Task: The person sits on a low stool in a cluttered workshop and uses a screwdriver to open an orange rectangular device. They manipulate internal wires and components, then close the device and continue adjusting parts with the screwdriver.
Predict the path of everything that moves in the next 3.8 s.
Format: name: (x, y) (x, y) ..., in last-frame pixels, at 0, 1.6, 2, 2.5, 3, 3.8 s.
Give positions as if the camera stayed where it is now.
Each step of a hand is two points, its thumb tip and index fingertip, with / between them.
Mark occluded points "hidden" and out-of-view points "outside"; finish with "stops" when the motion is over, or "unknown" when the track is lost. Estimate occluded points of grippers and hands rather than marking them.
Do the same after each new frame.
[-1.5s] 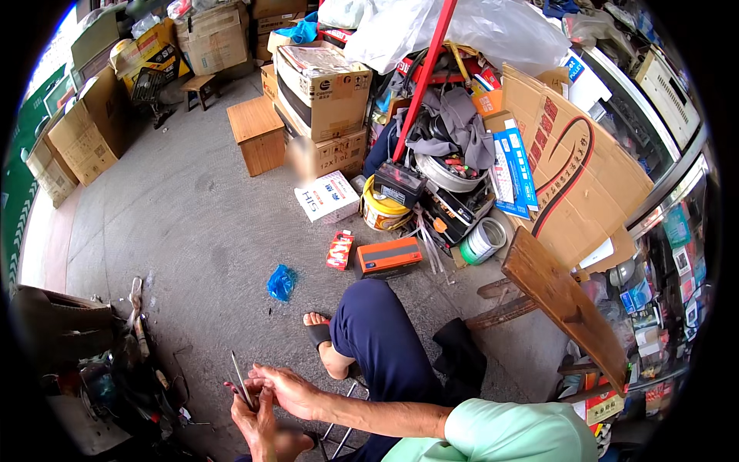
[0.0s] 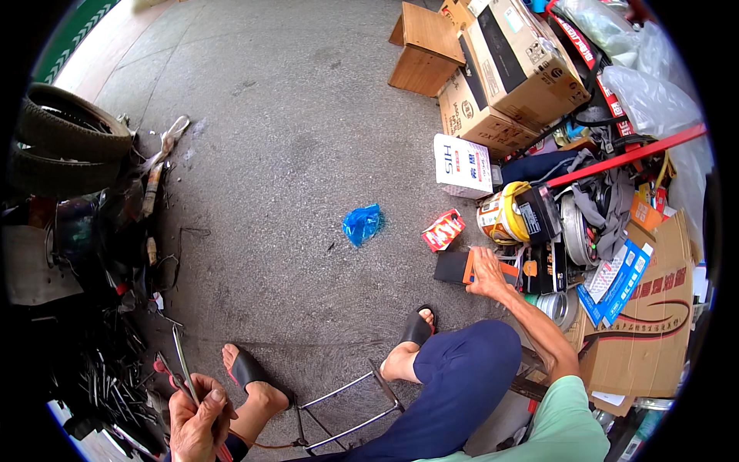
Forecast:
orange and black box: (476, 269) (409, 274) (417, 267) (493, 277) (502, 277) (497, 284)
red-handled screwdriver: (193, 393) hidden (227, 317) (216, 327) (230, 328) (228, 324)
orange wire with red terminal caps: (165, 372) hidden (204, 322) (194, 328) (207, 328) (207, 325)
thin metal rod: (180, 352) hidden hidden hidden hidden (212, 303)
left hand: (218, 391)/(218, 395) (253, 354)/(251, 359) (254, 348)/(251, 352) (243, 357)/(240, 362) (253, 357)/(251, 361) (254, 349)/(252, 353)
right hand: (469, 285)/(473, 252) (339, 292)/(344, 280) (385, 303)/(384, 296) (451, 248)/(449, 247) (493, 246)/(489, 243) (491, 266)/(497, 255)

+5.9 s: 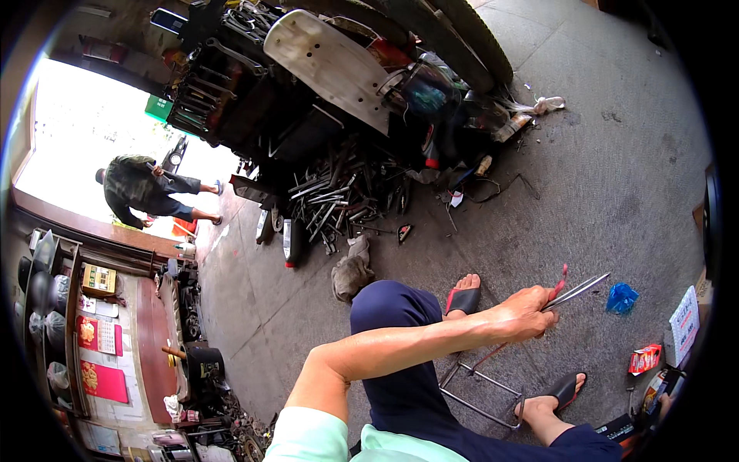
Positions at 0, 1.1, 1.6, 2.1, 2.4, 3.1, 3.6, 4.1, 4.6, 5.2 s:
red-handled screwdriver: (554, 303) (477, 265) (478, 351) (480, 351) (477, 344) (482, 380) (562, 387) (523, 369) (540, 368) (545, 370)
orange wire with red terminal caps: (508, 341) (467, 249) (475, 352) (474, 345) (469, 330) (480, 349) (497, 366) (493, 360) (519, 359) (516, 354)
thin metal rod: (574, 290) (482, 239) (477, 333) (480, 331) (474, 322) hidden hidden hidden hidden (496, 365)
left hand: (557, 316)/(544, 318) (493, 278)/(491, 284) (493, 358)/(490, 357) (495, 359)/(493, 359) (494, 344)/(491, 346) (485, 323)/(484, 326) (479, 316)/(476, 322) (512, 363)/(511, 366) (528, 364)/(521, 366) (497, 304)/(507, 319)
right hand: (647, 393)/(671, 371) (530, 340)/(552, 326) (490, 375)/(495, 365) (492, 373)/(499, 366) (490, 372)/(492, 375) (481, 406)/(488, 400) (533, 411)/(535, 414) (505, 380)/(510, 378) (527, 372)/(533, 374) (541, 377)/(539, 375)

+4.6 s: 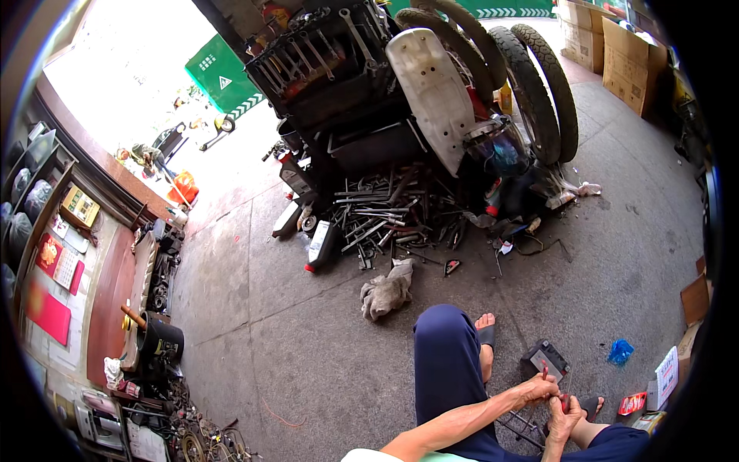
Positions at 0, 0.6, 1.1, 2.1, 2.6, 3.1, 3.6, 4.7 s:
red-handled screwdriver: (566, 395) (565, 399) (583, 390) (612, 375) (586, 387) (584, 357) (589, 368) (571, 370)
orange wire with red terminal caps: (550, 387) (546, 384) (557, 383) (565, 386) (555, 390) (545, 382) (547, 383) (541, 387)
thin metal rod: hidden (531, 392) hidden hidden hidden hidden (518, 409) (516, 404)
left hand: (559, 390)/(553, 392) (540, 337)/(545, 351) (556, 358)/(546, 373) (559, 385)/(557, 391) (560, 389)/(565, 388) (553, 384)/(555, 382) (551, 382)/(553, 378) (552, 385)/(554, 385)
right hand: (554, 399)/(559, 401) (562, 405)/(559, 404) (573, 403)/(570, 405) (599, 391)/(598, 384) (580, 392)/(578, 390) (572, 377)/(570, 377) (575, 379)/(572, 379) (557, 388)/(560, 383)

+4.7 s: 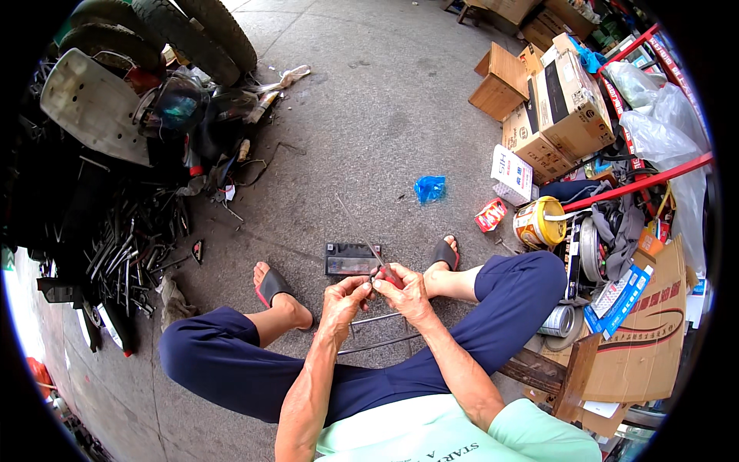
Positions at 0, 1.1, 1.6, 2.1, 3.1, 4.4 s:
red-handled screwdriver: (378, 256) (387, 257) (381, 258) (385, 257) (402, 256) (385, 262)
orange wire with red terminal caps: (360, 296) (323, 314) (364, 300) (367, 297) (362, 301) (362, 304)
right hand: (378, 283)/(378, 275) (387, 280)/(388, 276) (383, 289)/(383, 287) (386, 286)/(384, 285) (394, 284)/(391, 276) (381, 289)/(382, 284)

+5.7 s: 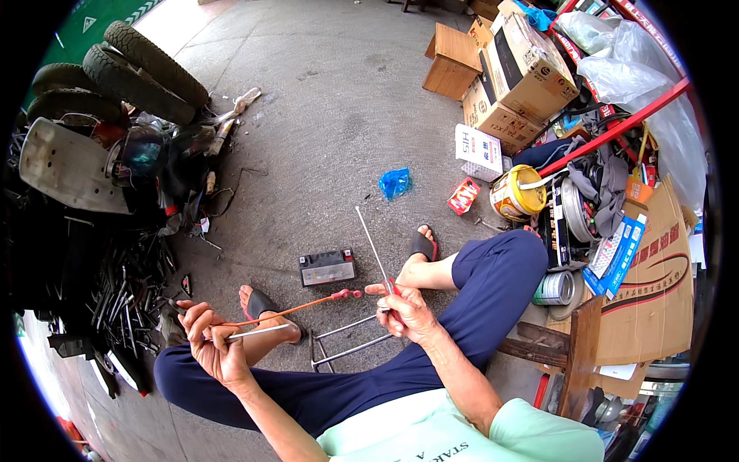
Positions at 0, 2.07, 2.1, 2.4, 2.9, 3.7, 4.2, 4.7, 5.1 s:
red-handled screwdriver: (382, 269) (325, 323) (325, 323) (338, 324) (415, 180) (385, 195) (198, 101) hidden hidden
orange wire with red terminal caps: (289, 310) (297, 317) (299, 318) (285, 312) (208, 304) (203, 239) (149, 213) hidden hidden
thin metal rod: (256, 331) (309, 341) (310, 341) (305, 338) (332, 275) (363, 200) (174, 120) hidden hidden
left hand: (180, 317)/(178, 302) (250, 282)/(257, 274) (250, 282)/(257, 275) (227, 283)/(233, 272) (238, 196)/(242, 203) (191, 218)/(203, 215) (140, 204)/(157, 194) unknown
right hand: (383, 300)/(369, 290) (346, 358)/(339, 362) (346, 360)/(340, 365) (359, 364)/(356, 364) (421, 212)/(425, 214) (389, 211)/(396, 217) (196, 128)/(203, 134) unknown

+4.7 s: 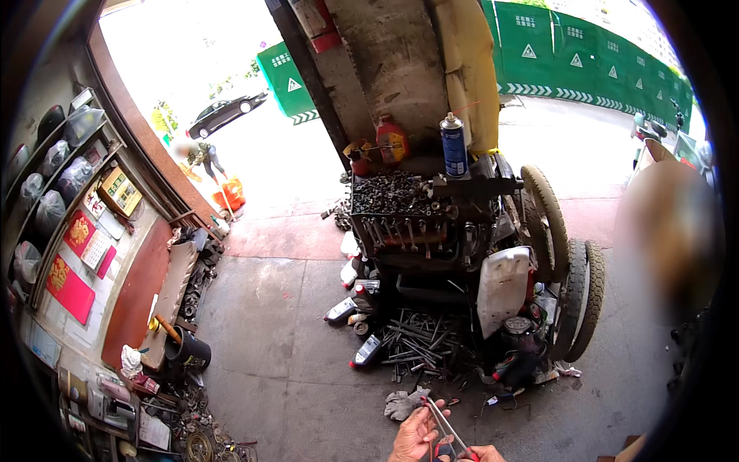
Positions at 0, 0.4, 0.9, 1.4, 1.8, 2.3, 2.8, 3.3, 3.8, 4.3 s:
red-handled screwdriver: (456, 438) (465, 422) (476, 415) (362, 441) outside (302, 461) (308, 447) (310, 442) outside outside
orange wire with red terminal caps: (431, 437) (445, 455) outside outside outside outside outside outside outside outside
thin metal rod: (441, 430) (446, 419) (438, 461) outside outside outside outside outside outside hidden
left hand: (425, 411)/(433, 404) (408, 412)/(416, 410) (388, 455)/(396, 448) outside outside outside outside outside outside outside
right hand: outside (465, 449)/(465, 452) (488, 437)/(480, 440) outside outside outside outside (336, 456)/outside outside outside

